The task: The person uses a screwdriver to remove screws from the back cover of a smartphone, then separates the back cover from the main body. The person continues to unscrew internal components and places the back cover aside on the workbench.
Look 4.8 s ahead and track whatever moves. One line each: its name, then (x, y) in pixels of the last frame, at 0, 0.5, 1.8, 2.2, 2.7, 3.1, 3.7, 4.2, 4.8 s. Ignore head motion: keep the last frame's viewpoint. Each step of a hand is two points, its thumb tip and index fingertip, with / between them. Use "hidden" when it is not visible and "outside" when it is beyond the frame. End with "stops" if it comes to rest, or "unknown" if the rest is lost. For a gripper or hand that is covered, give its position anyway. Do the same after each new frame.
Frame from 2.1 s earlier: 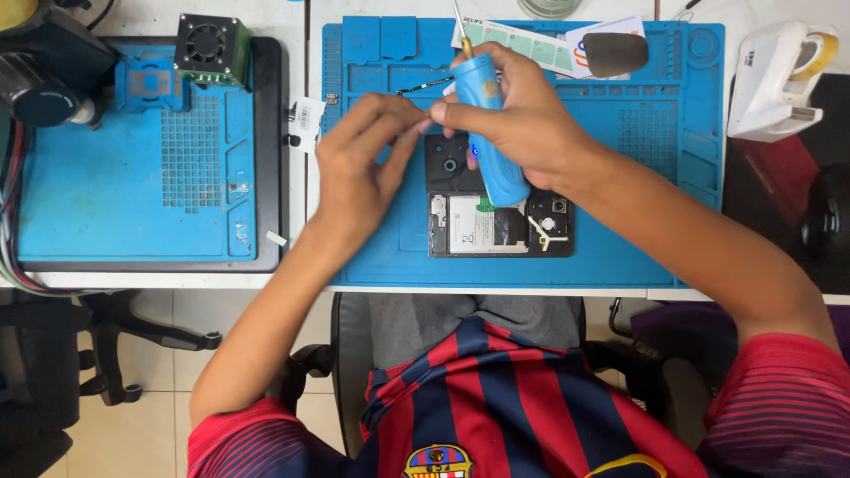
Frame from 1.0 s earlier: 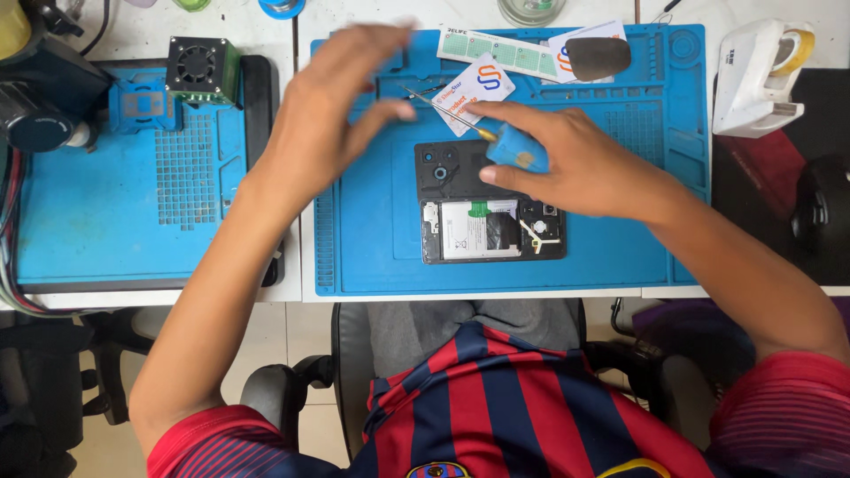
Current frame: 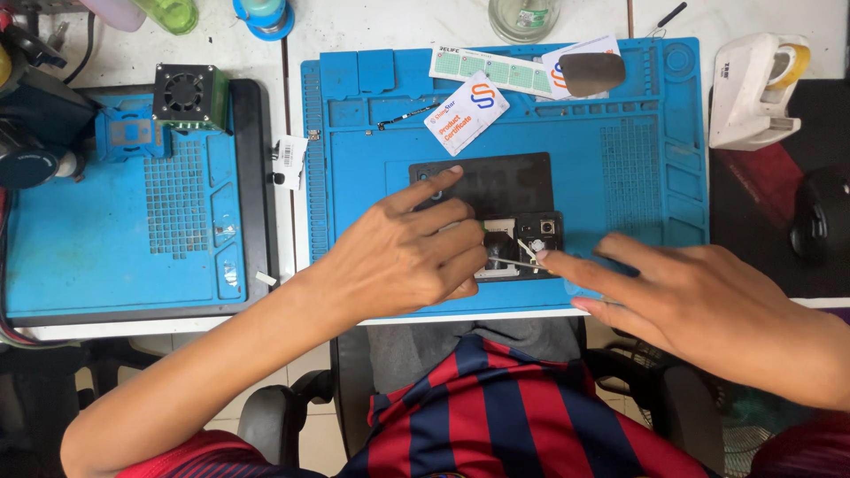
blue electric rotary screwdriver: (598, 279) (620, 320) (729, 335) (616, 237) (563, 227) (577, 252) (608, 255) (590, 302) (580, 298)
smartphone body with exposed battery: (493, 247) (493, 247) (493, 247) (493, 247) (493, 247) (491, 239) (438, 200) (381, 174) (375, 181)
left hand: (472, 285)/(464, 261) (456, 306)/(449, 283) (314, 205)/(307, 201) (347, 99)/(336, 96) (344, 106)/(352, 91) (420, 228)/(379, 158) (479, 223)/(469, 155) (454, 198)/(420, 143) (444, 196)/(413, 152)
right hand: (599, 321)/(539, 250) (597, 346)/(547, 288) (658, 349)/(630, 285) (576, 275)/(592, 209) (544, 285)/(537, 199) (538, 284)/(562, 222) (536, 292)/(599, 201) (566, 317)/(575, 245) (560, 314)/(571, 237)

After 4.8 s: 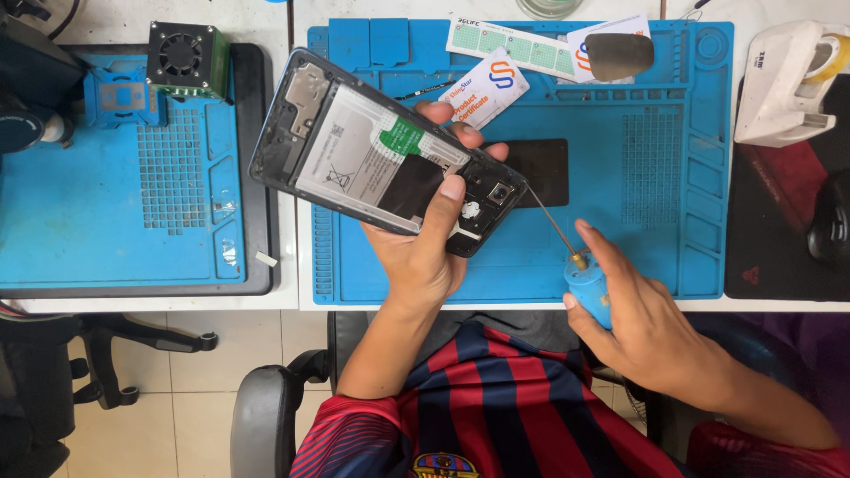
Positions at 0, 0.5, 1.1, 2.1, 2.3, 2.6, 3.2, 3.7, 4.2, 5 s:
blue electric rotary screwdriver: (590, 288) (588, 293) (587, 277) (580, 266) (579, 265) (578, 265) (573, 261) (573, 259) (576, 252) (579, 250)
smartphone body with exposed battery: (389, 154) (397, 193) (391, 156) (408, 152) (423, 155) (433, 159) (449, 169) (459, 177) (470, 188) (469, 198)
left hand: (459, 175)/(427, 125) (467, 194)/(435, 154) (456, 171)/(434, 124) (445, 160)/(453, 123) (457, 165)/(460, 120) (480, 171)/(472, 125) (494, 175)/(481, 131) (503, 182)/(495, 145) (509, 192)/(512, 166) (514, 201)/(517, 174)
right hand: (568, 303)/(585, 224) (564, 307)/(580, 227) (567, 291)/(587, 207) (564, 281)/(583, 195) (561, 278)/(582, 191) (561, 277)/(581, 192) (558, 278)/(577, 190) (556, 276)/(579, 189) (555, 271)/(580, 179) (558, 266)/(578, 186)

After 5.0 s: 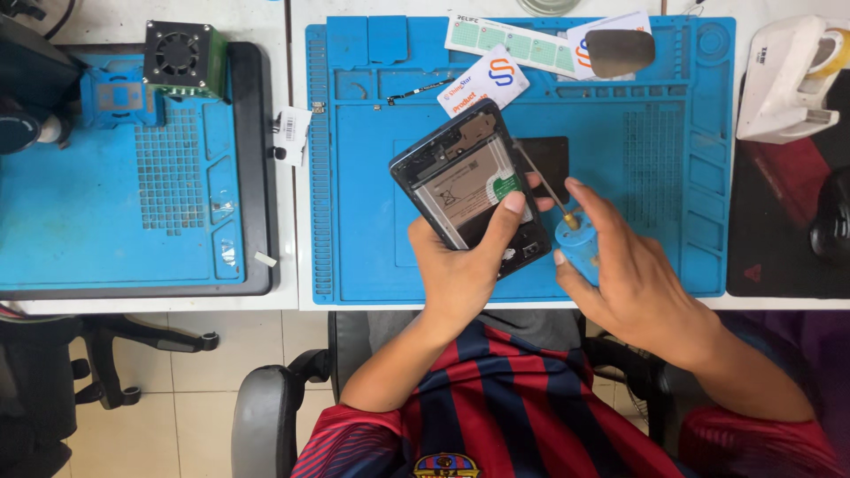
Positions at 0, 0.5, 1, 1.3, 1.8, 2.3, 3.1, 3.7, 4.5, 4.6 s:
blue electric rotary screwdriver: (582, 248) (576, 258) (575, 258) (574, 261) (585, 245) (619, 223) (610, 229) (610, 236) (593, 229) (590, 232)
smartphone body with exposed battery: (473, 194) (486, 198) (485, 197) (486, 197) (494, 203) (495, 212) (458, 229) (454, 222) (465, 235) (465, 234)
left hand: (516, 199)/(519, 172) (527, 203)/(529, 172) (538, 205)/(532, 174) (545, 207)/(532, 178) (543, 209)/(542, 185) (526, 214)/(523, 181) (474, 250)/(476, 182) (467, 238)/(475, 192) (475, 252)/(486, 201) (476, 250)/(484, 200)
right hand: (560, 264)/(580, 183) (552, 270)/(577, 190) (552, 270)/(578, 190) (551, 273)/(580, 195) (562, 259)/(590, 175) (599, 246)/(622, 155) (602, 253)/(609, 166) (600, 261)/(612, 176) (584, 254)/(596, 169) (581, 255)/(592, 172)

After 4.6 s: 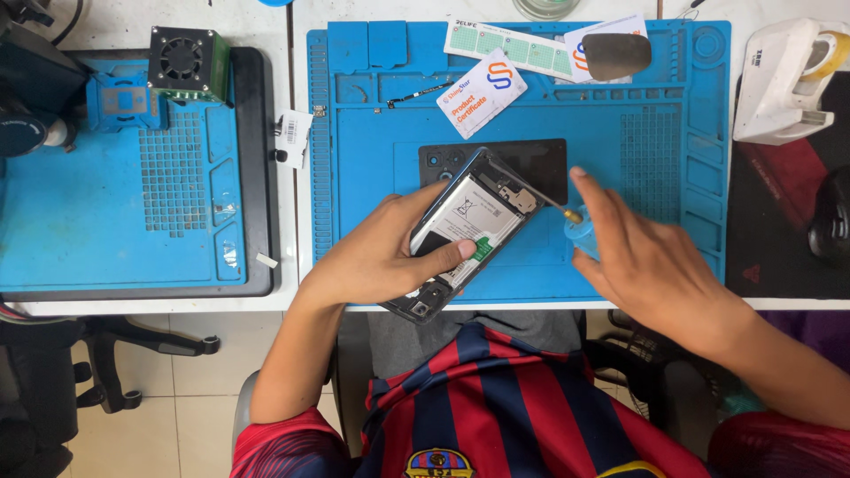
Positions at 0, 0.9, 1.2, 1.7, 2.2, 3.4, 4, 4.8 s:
blue electric rotary screwdriver: (584, 232) (582, 230) (580, 230) (578, 223) (606, 231) (620, 230) (611, 233) (603, 234)
smartphone body with exposed battery: (461, 235) (463, 235) (466, 238) (457, 250) (421, 249) (424, 261) (424, 252) (421, 252)
left hand: (472, 251)/(480, 202) (475, 250)/(480, 199) (475, 255)/(484, 208) (473, 277)/(488, 228) (440, 270)/(477, 201) (431, 294)/(492, 242) (435, 285)/(494, 216) (432, 282)/(491, 215)
right hand: (576, 255)/(585, 173) (574, 252)/(586, 168) (571, 251)/(584, 169) (570, 247)/(578, 164) (612, 247)/(591, 184) (622, 245)/(594, 178) (623, 247)/(588, 180) (614, 244)/(580, 180)

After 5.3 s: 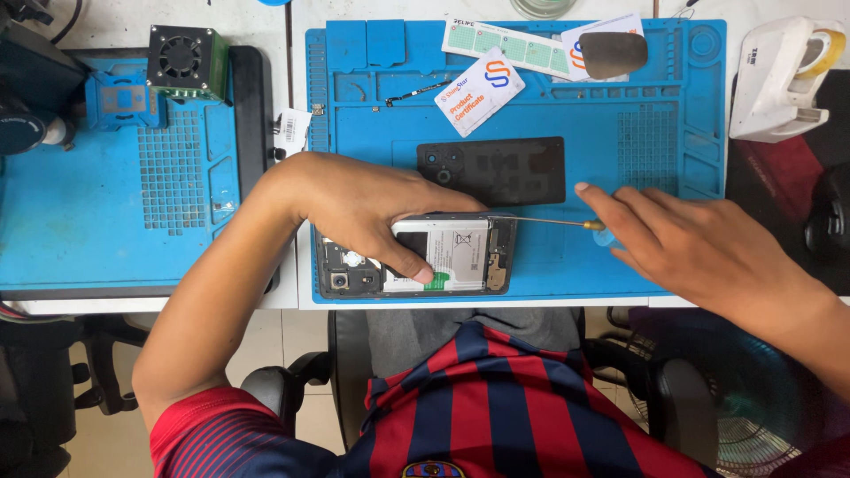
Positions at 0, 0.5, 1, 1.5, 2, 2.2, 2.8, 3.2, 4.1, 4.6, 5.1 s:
blue electric rotary screwdriver: (608, 236) (601, 235) (653, 217) (604, 242) (603, 239) (603, 237) (645, 231) (658, 197) (628, 244) (638, 263) (691, 295)
smartphone body with exposed battery: (417, 255) (419, 254) (415, 260) (473, 214) (485, 222) (485, 225) (467, 256) (496, 249) (493, 238) (483, 233) (483, 233)
left hand: (429, 285)/(489, 216) (428, 285)/(492, 222) (426, 293)/(480, 212) (484, 229)/(500, 144) (497, 239)/(501, 172) (495, 240)/(501, 171) (490, 273)/(512, 218) (516, 272)/(554, 210) (509, 222)/(514, 191) (501, 250)/(493, 236) (457, 216)/(457, 210)
right hand: (619, 249)/(585, 182) (617, 246)/(578, 180) (643, 224)/(636, 153) (586, 258)/(598, 182) (586, 256)/(603, 176) (583, 253)/(603, 170) (611, 249)/(616, 171) (623, 217)/(629, 148) (592, 268)/(569, 219) (612, 287)/(578, 232) (662, 309)/(631, 244)

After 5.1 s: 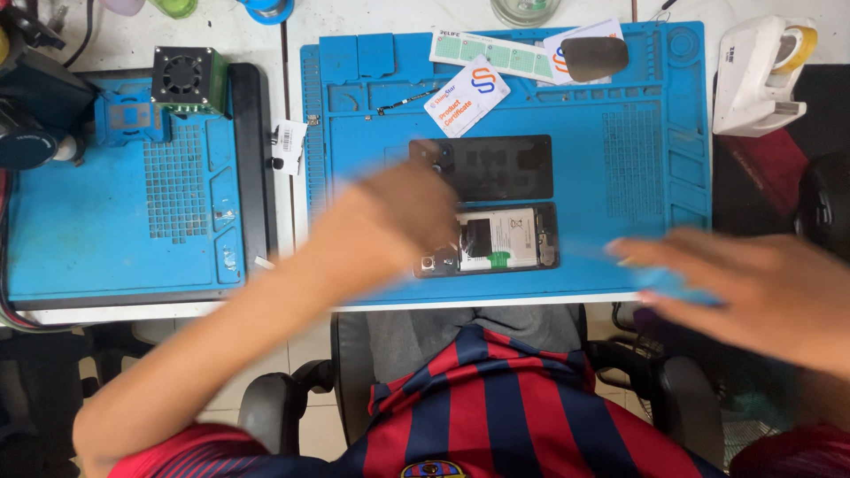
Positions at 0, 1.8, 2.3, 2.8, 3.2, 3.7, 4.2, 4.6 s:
blue electric rotary screwdriver: (671, 283) hidden hidden hidden (185, 11) stops
left hand: (444, 219)/(443, 213) outside (416, 311)/(413, 285) (367, 224)/(365, 199) (364, 221)/(358, 192) (366, 240)/(356, 206) (388, 368)/(371, 357) (419, 213)/(421, 184)

